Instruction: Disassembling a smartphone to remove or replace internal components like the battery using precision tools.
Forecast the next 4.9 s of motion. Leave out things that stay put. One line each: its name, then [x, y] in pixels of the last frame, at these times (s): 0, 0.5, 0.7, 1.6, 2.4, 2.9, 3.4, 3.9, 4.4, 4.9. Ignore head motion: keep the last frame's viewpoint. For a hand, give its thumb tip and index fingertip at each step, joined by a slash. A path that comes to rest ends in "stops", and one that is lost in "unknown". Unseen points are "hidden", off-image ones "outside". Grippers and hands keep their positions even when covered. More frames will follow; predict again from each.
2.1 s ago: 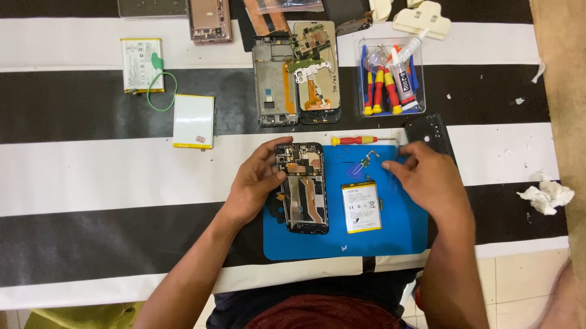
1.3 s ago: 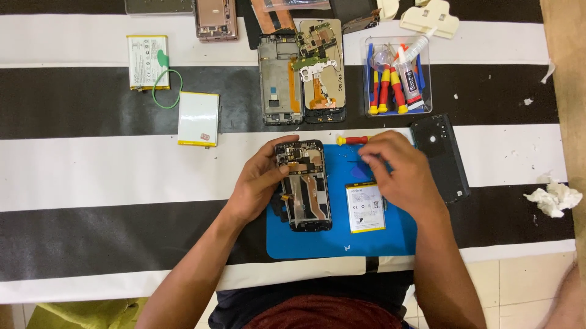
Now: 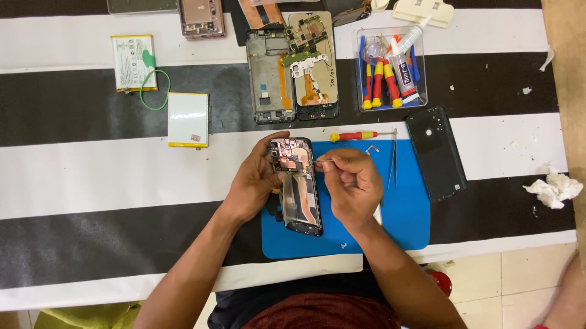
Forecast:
metal tweezers: [393, 160] [393, 160] [393, 160] [393, 160] [412, 145] [367, 144] [348, 165] [337, 168] [345, 159] [348, 159]
thin metal SIM ejector pin: [321, 161] [321, 156] [322, 153] [353, 175] [350, 178] hidden hidden hidden hidden hidden
right hand: [328, 163]/[334, 159] [330, 158]/[337, 159] [330, 154]/[335, 157] [357, 176]/[353, 172] [401, 152]/[414, 137] [344, 143]/[353, 135] [333, 147]/[345, 149] [327, 150]/[330, 153] [327, 145]/[332, 147] [331, 143]/[338, 146]

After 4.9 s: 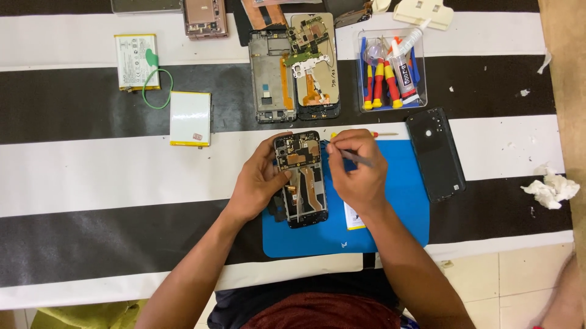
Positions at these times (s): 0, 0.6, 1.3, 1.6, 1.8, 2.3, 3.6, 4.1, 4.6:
metal tweezers: [351, 156] [342, 158] [338, 169] [332, 165] [327, 160] [363, 141] [361, 142] [362, 143] [391, 153]
right hand: [333, 142]/[339, 146] [329, 144]/[332, 148] [325, 161]/[327, 163] [322, 162]/[322, 166] [319, 167]/[320, 172] [353, 139]/[367, 130] [347, 137]/[364, 129] [348, 137]/[366, 129] [364, 141]/[394, 146]

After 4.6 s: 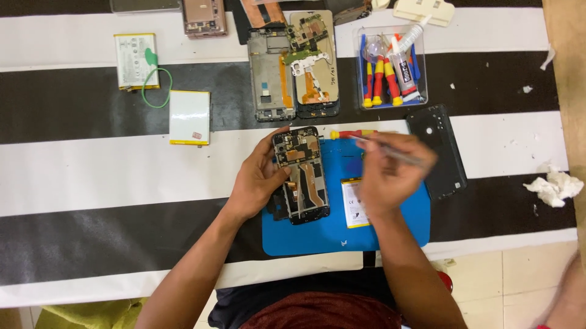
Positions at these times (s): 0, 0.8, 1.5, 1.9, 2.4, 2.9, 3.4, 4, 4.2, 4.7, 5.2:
metal tweezers: [388, 151] [352, 150] [399, 140] [358, 191] [372, 166] stops
red and yellow precision screwdriver: [357, 133] [357, 133] [357, 133] [357, 133] [353, 132] [361, 139] [354, 137] [318, 170] [307, 179] [341, 174] [335, 162]
right hand: [363, 139]/[393, 144] [335, 142]/[346, 144] [377, 150]/[421, 121] [359, 180]/[365, 163] [357, 135]/[346, 119] [358, 143]/[392, 120] [348, 139]/[373, 117] [312, 170]/[299, 182] [301, 177]/[285, 191] [338, 176]/[354, 189] [333, 167]/[332, 142]

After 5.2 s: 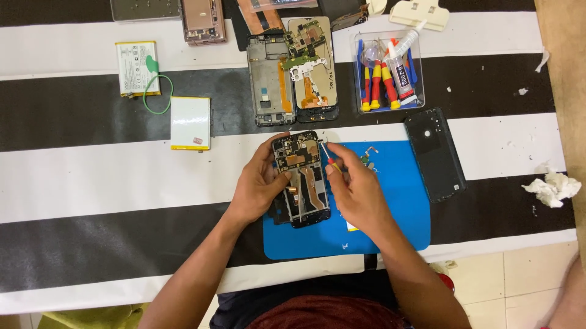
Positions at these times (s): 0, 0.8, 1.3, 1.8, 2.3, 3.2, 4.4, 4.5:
metal tweezers: [371, 166] [371, 166] [371, 166] [371, 166] [371, 166] [368, 178] [349, 162] [349, 162]
red and yellow precision screwdriver: [334, 165] [329, 157] [330, 158] [329, 157] [391, 169] [392, 192] stops
right hand: [333, 170]/[332, 146] [327, 170]/[324, 152] [330, 166]/[326, 149] [327, 171]/[325, 153] [388, 177]/[384, 161] [367, 182]/[367, 191] [341, 151]/[342, 162] [342, 152]/[343, 162]

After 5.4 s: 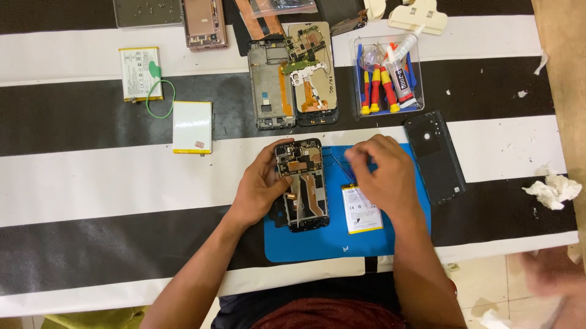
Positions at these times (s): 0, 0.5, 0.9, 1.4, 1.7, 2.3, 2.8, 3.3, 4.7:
metal tweezers: [342, 168] [343, 174] [343, 178] [343, 182] [343, 182] [340, 177] [356, 151] [371, 148] [362, 163]
small black SIM card tray: hidden [327, 152] [327, 152] [344, 143] [366, 143] stops
right hand: [353, 149]/[351, 155] [333, 148]/[327, 155] [335, 148]/[328, 154] [361, 139]/[355, 144] [376, 141]/[373, 146] [343, 172]/[349, 165] [354, 159]/[360, 137] [376, 139]/[384, 133] [361, 159]/[378, 158]

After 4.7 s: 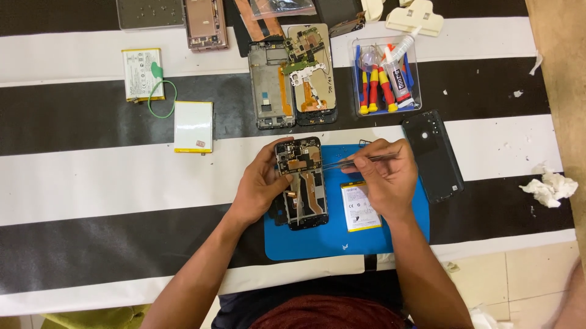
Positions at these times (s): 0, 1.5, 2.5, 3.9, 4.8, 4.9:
right hand: [359, 157]/[376, 156] [362, 165]/[376, 173] [362, 159]/[372, 163] [357, 155]/[365, 156] [354, 147]/[363, 144] [354, 147]/[363, 145]

